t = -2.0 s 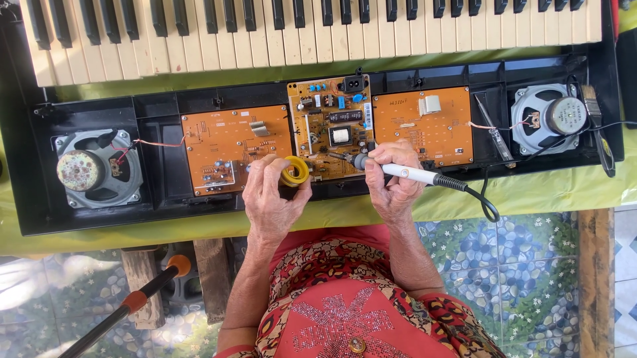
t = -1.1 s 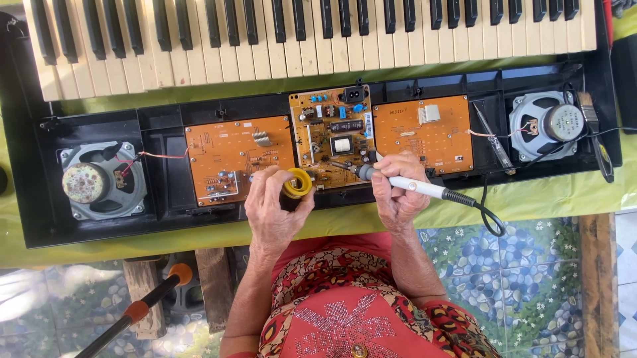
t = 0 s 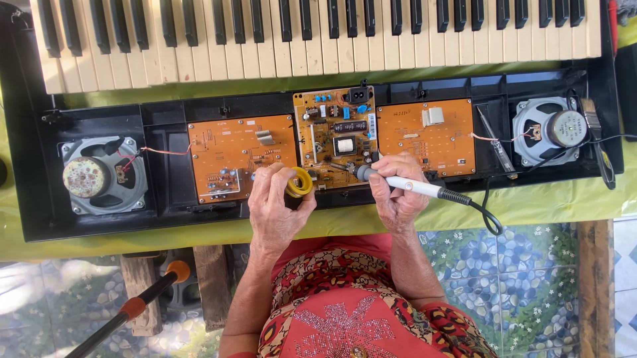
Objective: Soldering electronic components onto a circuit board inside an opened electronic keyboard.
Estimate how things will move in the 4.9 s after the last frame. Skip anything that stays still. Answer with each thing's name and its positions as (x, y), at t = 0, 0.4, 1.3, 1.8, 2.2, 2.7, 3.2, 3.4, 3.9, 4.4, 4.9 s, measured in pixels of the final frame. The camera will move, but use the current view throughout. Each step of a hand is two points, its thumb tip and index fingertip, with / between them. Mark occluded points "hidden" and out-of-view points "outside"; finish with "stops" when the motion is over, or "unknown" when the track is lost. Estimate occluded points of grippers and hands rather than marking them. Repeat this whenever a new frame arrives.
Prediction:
yellow solder wire spool: (298, 182) (298, 180) (296, 183) (292, 183) (291, 182) (289, 179) (293, 173) (313, 175) (334, 188) (327, 189) (301, 181)
white-handled soldering iron: (397, 182) (398, 181) (399, 173) (422, 183) (425, 181) (425, 179) (421, 179) (407, 180) (405, 182) (401, 184) (426, 178)
left hand: (308, 185)/(295, 174) (308, 182)/(295, 171) (306, 185)/(294, 175) (306, 184)/(287, 174) (306, 183)/(284, 174) (306, 181)/(289, 174) (305, 184)/(291, 168) (321, 187)/(311, 168) (342, 201)/(335, 183) (336, 201)/(330, 188) (308, 193)/(301, 186)
right hand: (373, 172)/(382, 173) (374, 172)/(383, 173) (374, 166)/(385, 167) (405, 173)/(412, 172) (411, 170)/(415, 170) (409, 165)/(415, 167) (401, 164)/(405, 166) (380, 164)/(386, 166) (382, 164)/(380, 162) (373, 167)/(376, 171) (418, 173)/(407, 166)

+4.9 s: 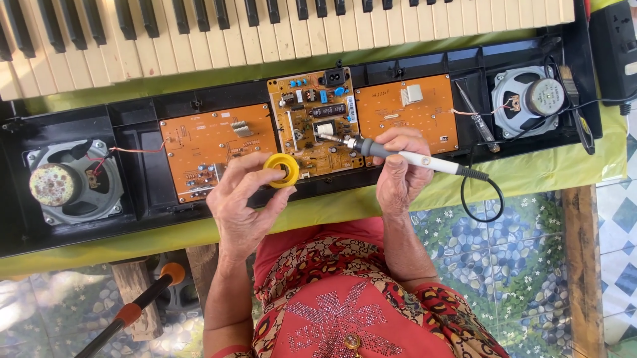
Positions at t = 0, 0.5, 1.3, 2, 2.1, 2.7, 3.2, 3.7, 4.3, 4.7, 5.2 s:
yellow solder wire spool: (282, 170) (286, 167) (278, 170) (273, 173) (275, 176) (277, 178) (273, 160) (275, 151) (284, 163) (289, 175) (283, 169)
white-handled soldering iron: (408, 157) (426, 158) (427, 161) (389, 158) (388, 159) (385, 159) (383, 157) (383, 156) (387, 161) stops
left hand: (290, 182)/(282, 175) (293, 178)/(287, 171) (287, 179)/(277, 173) (281, 181)/(275, 171) (284, 185)/(275, 168) (285, 188)/(272, 165) (277, 173)/(269, 145) (279, 169)/(273, 134) (286, 176)/(285, 149) (290, 185)/(290, 162) (286, 178)/(282, 154)
right hand: (399, 152)/(389, 147) (409, 154)/(412, 149) (411, 150)/(411, 150) (366, 149)/(370, 151) (366, 151)/(371, 152) (360, 152)/(367, 154) (361, 151)/(366, 152) (361, 150)/(366, 151) (365, 152)/(369, 154) stops

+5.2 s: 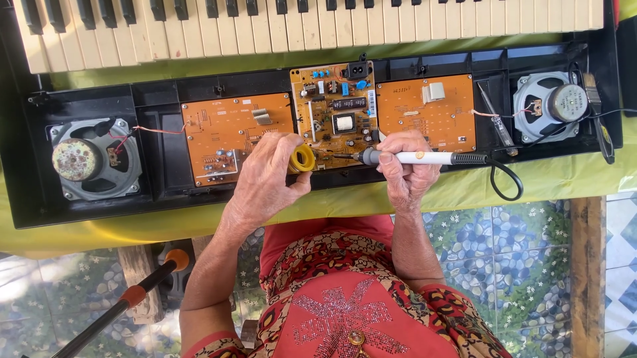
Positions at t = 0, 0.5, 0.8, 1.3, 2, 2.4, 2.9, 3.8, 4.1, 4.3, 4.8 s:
yellow solder wire spool: (302, 158) (301, 161) (300, 164) (302, 167) (308, 180) (308, 190) (311, 195) (301, 195) (313, 197) (314, 195) (314, 188)
white-handled soldering iron: (406, 157) (405, 157) (403, 157) (403, 156) (404, 154) (404, 152) (404, 151) (413, 171) (406, 176) (403, 178) (400, 178)
left hand: (303, 168)/(302, 144) (303, 172)/(302, 147) (304, 173)/(302, 151) (302, 176)/(301, 156) (308, 189)/(308, 170) (310, 197)/(311, 178) (315, 206)/(315, 185) (309, 210)/(293, 180) (320, 215)/(304, 183) (320, 211)/(304, 180) (322, 199)/(304, 180)
right hand: (384, 148)/(388, 150) (381, 148)/(386, 151) (380, 148)/(385, 150) (381, 147)/(386, 150) (381, 144)/(386, 148) (380, 144)/(387, 148) (382, 142)/(389, 148) (379, 151)/(388, 157) (365, 160)/(371, 152) (366, 160)/(370, 154) (365, 158)/(368, 162)

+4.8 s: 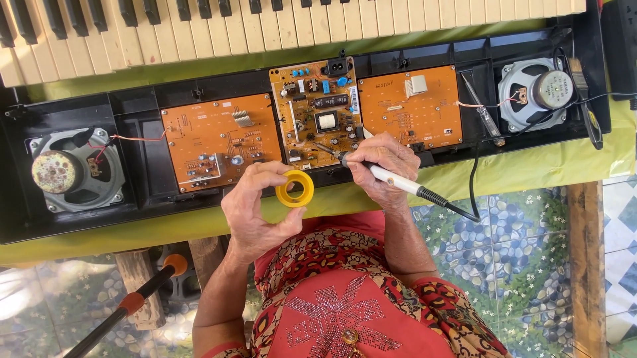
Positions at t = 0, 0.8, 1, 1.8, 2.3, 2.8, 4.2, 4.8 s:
yellow solder wire spool: (295, 189) (238, 170) (242, 161) (252, 162) (255, 148) (257, 121) (263, 122) (274, 147)
white-handled soldering iron: (382, 174) (383, 156) (380, 143) (355, 146) (350, 143) (370, 141) (357, 146) (351, 147)
left hand: (303, 199)/(284, 181) (251, 177)/(229, 161) (256, 170)/(233, 153) (262, 172)/(249, 155) (259, 158)/(252, 140) (255, 140)/(259, 108) (255, 141)/(264, 113) (269, 164)/(275, 136)
right hand: (346, 156)/(350, 159) (348, 154)/(357, 146) (343, 136)/(357, 128) (325, 143)/(334, 132) (322, 140)/(333, 130) (341, 136)/(349, 125) (324, 143)/(334, 136) (321, 144)/(330, 135)

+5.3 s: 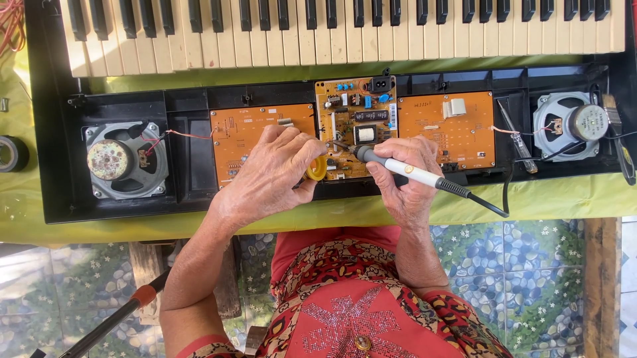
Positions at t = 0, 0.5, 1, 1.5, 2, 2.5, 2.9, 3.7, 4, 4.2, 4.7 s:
yellow solder wire spool: (317, 166) (319, 164) (319, 179) (325, 189) (324, 190) (324, 190) (321, 189) stops
white-handled soldering iron: (396, 166) (404, 168) (405, 168) (399, 170) (387, 171) (385, 172) (385, 175) (383, 174) (385, 171) stops
left hand: (310, 180)/(317, 159) (311, 177)/(321, 155) (311, 193)/(321, 171) (321, 204)/(330, 179) (322, 205)/(327, 180) (321, 206)/(326, 180) (317, 206)/(321, 179) stops
right hand: (366, 159)/(376, 151) (376, 159)/(386, 151) (375, 160)/(386, 153) (372, 163)/(381, 156) (359, 160)/(367, 155) (358, 159)/(365, 157) (362, 162)/(366, 161) (358, 162)/(361, 163) (362, 159)/(365, 159) (362, 161)/(365, 161) (365, 160)/(370, 161)

